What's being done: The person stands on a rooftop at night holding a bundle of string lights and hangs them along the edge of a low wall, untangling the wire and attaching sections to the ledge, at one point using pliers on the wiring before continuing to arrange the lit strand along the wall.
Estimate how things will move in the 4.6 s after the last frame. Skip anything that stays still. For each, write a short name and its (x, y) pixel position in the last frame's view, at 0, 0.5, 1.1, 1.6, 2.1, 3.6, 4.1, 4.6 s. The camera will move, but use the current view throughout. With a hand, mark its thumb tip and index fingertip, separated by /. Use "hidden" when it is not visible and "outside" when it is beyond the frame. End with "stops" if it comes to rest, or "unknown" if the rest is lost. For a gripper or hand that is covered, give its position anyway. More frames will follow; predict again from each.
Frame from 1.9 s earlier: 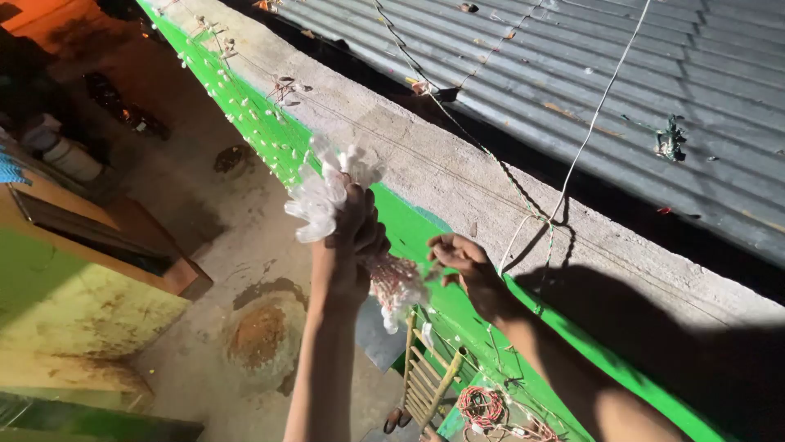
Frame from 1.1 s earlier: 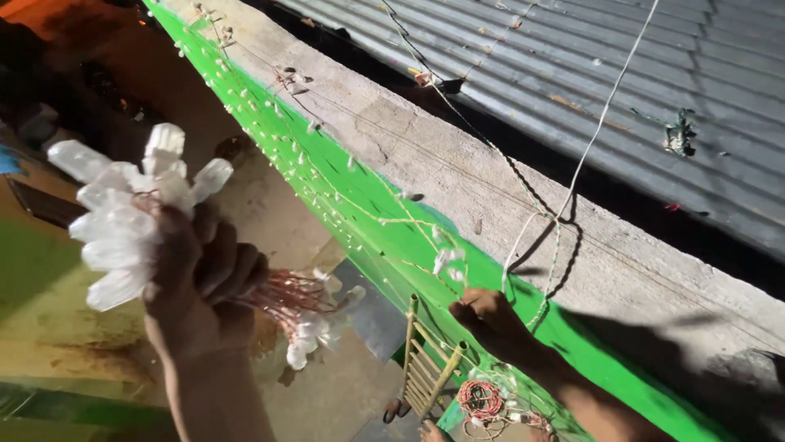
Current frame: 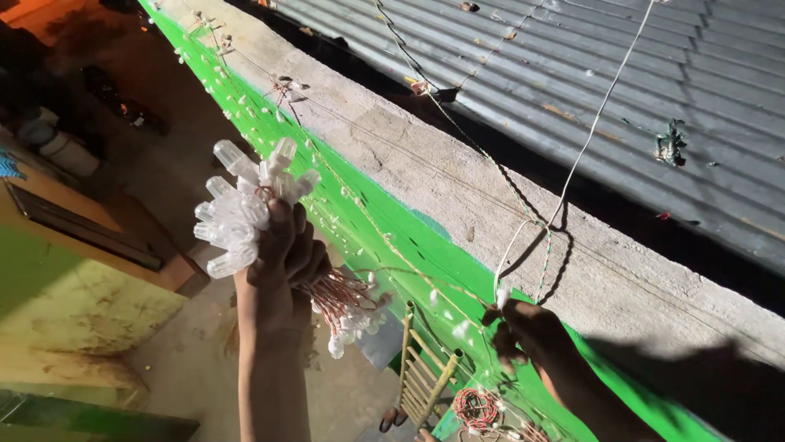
bundle of white string lights: (282, 239) (365, 261) (393, 266) (339, 290) (272, 288) hidden hidden (221, 337)
left hand: (273, 205)/(293, 237) (378, 244)/(377, 239) (420, 252)/(417, 241) (356, 286)/(348, 273) (261, 268)/(280, 278) unknown
right hand: (510, 308)/(492, 327) (459, 288)/(452, 281) (432, 261)/(432, 249) (426, 302)/(422, 293) (407, 391)/(397, 387) unknown

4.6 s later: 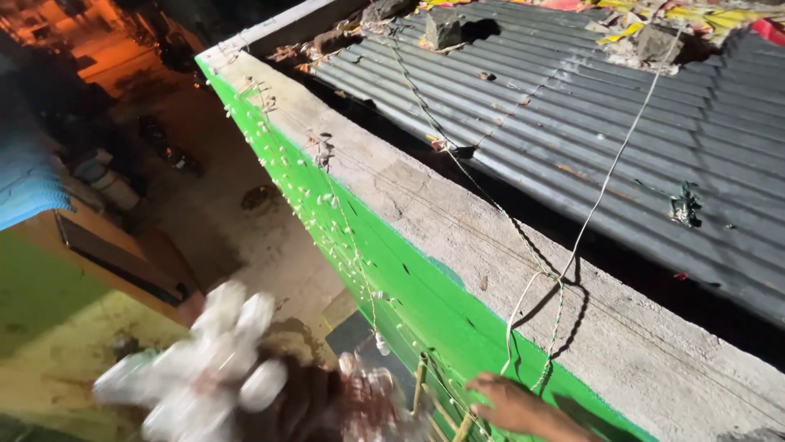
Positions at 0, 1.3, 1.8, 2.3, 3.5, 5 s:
bundle of white string lights: (245, 374) (364, 239) hidden hidden (367, 234) (360, 330)
left hand: (304, 392)/(315, 403) (369, 209)/(368, 232) unknown
right hand: (474, 409)/(469, 386) (371, 155)/(373, 149) (306, 143)/(320, 140) (317, 142)/(323, 150) (344, 151)/(345, 159) (433, 218)/(424, 213)

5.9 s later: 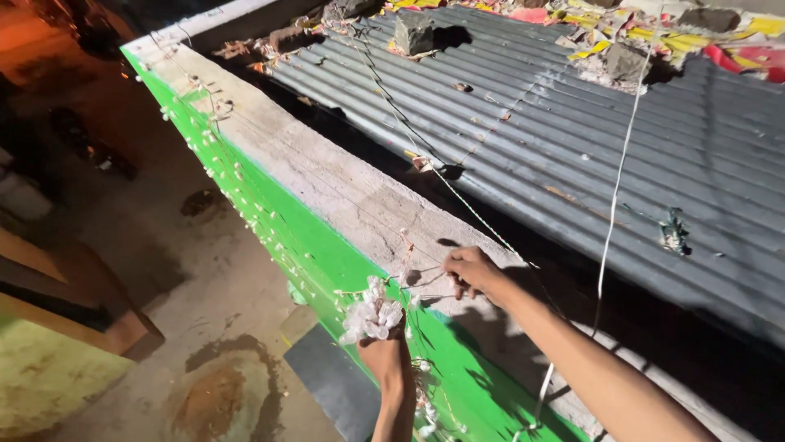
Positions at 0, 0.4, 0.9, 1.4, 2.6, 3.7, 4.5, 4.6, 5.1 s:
bundle of white string lights: (378, 325) (428, 312) (464, 297) (460, 300) (459, 304) (454, 297) (456, 290) stops
left hand: (400, 309)/(388, 301) (454, 309)/(442, 297) (486, 297)/(483, 290) (484, 302)/(480, 292) (478, 295)/(468, 288) (478, 303)/(469, 291) (465, 290)/(467, 283) (465, 290)/(468, 287) (462, 299)/(468, 287)
right hand: (445, 267)/(445, 275) (486, 291)/(491, 302) (503, 291)/(499, 283) (503, 297)/(501, 283) (511, 286)/(504, 282) (488, 278)/(486, 269) (499, 290)/(500, 274) (495, 292)/(501, 276) (499, 292)/(490, 281)

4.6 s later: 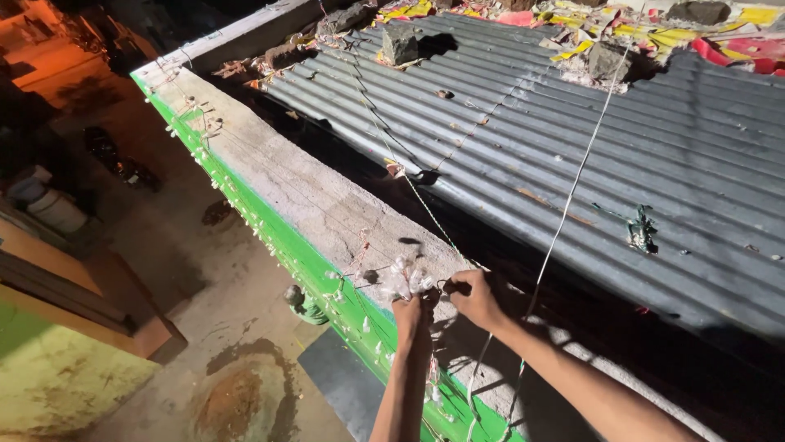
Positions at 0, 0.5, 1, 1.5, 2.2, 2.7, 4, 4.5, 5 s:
bundle of white string lights: (412, 291) (409, 293) (414, 312) (421, 308) (429, 315) (427, 316) (423, 303) (422, 302) (424, 295)
left hand: (425, 291)/(428, 289) (422, 300)/(428, 289) (431, 303)/(432, 299) (437, 298)/(440, 295) (432, 292)/(438, 301) (435, 294)/(442, 297) (434, 301)/(438, 299) (432, 300)/(435, 304) (442, 288)/(447, 281)
right hand: (455, 293)/(459, 277) (451, 292)/(444, 282) (445, 283)/(445, 283) (445, 286)/(443, 283) (449, 293)/(449, 284) (450, 292)/(450, 286) (450, 292)/(445, 278) (450, 290)/(443, 273) (449, 275)/(451, 274)

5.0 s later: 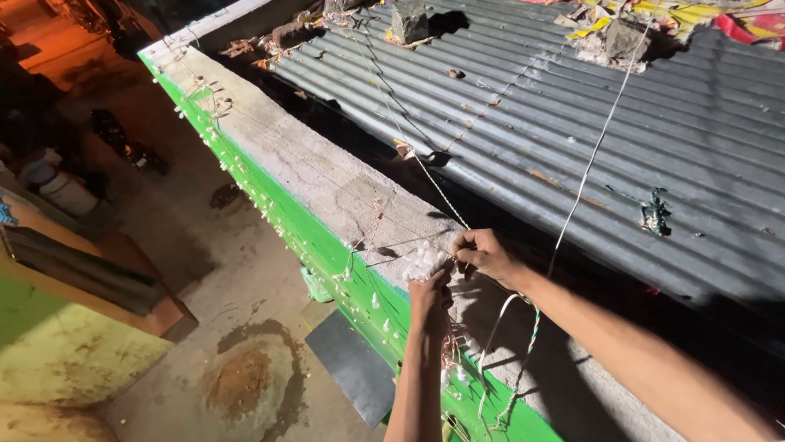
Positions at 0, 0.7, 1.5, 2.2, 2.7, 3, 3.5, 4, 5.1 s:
bundle of white string lights: (427, 276) (400, 293) (420, 268) (423, 264) (415, 268) (416, 268) (414, 268) (418, 267) (414, 276)
left hand: (445, 270)/(450, 264) (421, 282)/(415, 272) (437, 277)/(435, 265) (437, 274)/(431, 254) (432, 273)/(431, 249) (436, 267)/(433, 261) (436, 266)/(435, 255) (434, 269)/(437, 262) (428, 275)/(434, 274)
right hand: (453, 257)/(455, 257) (460, 255)/(461, 254) (455, 265)/(452, 260) (464, 268)/(457, 244) (450, 263)/(444, 248) (440, 264)/(440, 247) (442, 265)/(439, 245) (448, 263)/(446, 258) (454, 266)/(450, 258)

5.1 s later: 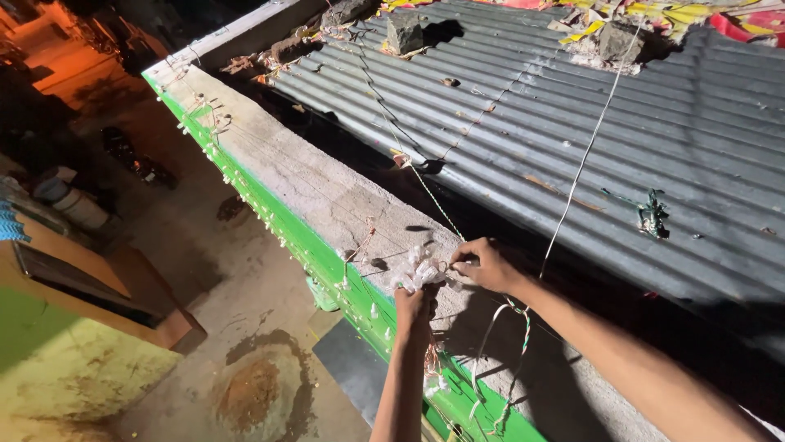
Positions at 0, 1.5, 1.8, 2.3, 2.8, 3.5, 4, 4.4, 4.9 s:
bundle of white string lights: (418, 282) (418, 281) (417, 283) (416, 287) (412, 283) (404, 285) (401, 283) (402, 283) (402, 290)
left hand: (432, 281)/(437, 279) (434, 280)/(440, 279) (433, 281)/(439, 285) (432, 284)/(435, 285) (426, 284)/(430, 279) (417, 284)/(423, 281) (413, 284)/(422, 279) (412, 284)/(417, 282) (413, 291)/(418, 289)
right hand: (457, 270)/(454, 263) (459, 272)/(454, 262) (463, 275)/(454, 263) (458, 276)/(445, 269) (446, 284)/(431, 263) (452, 274)/(430, 266) (440, 280)/(426, 265) (437, 285)/(438, 269) (438, 280)/(442, 274)

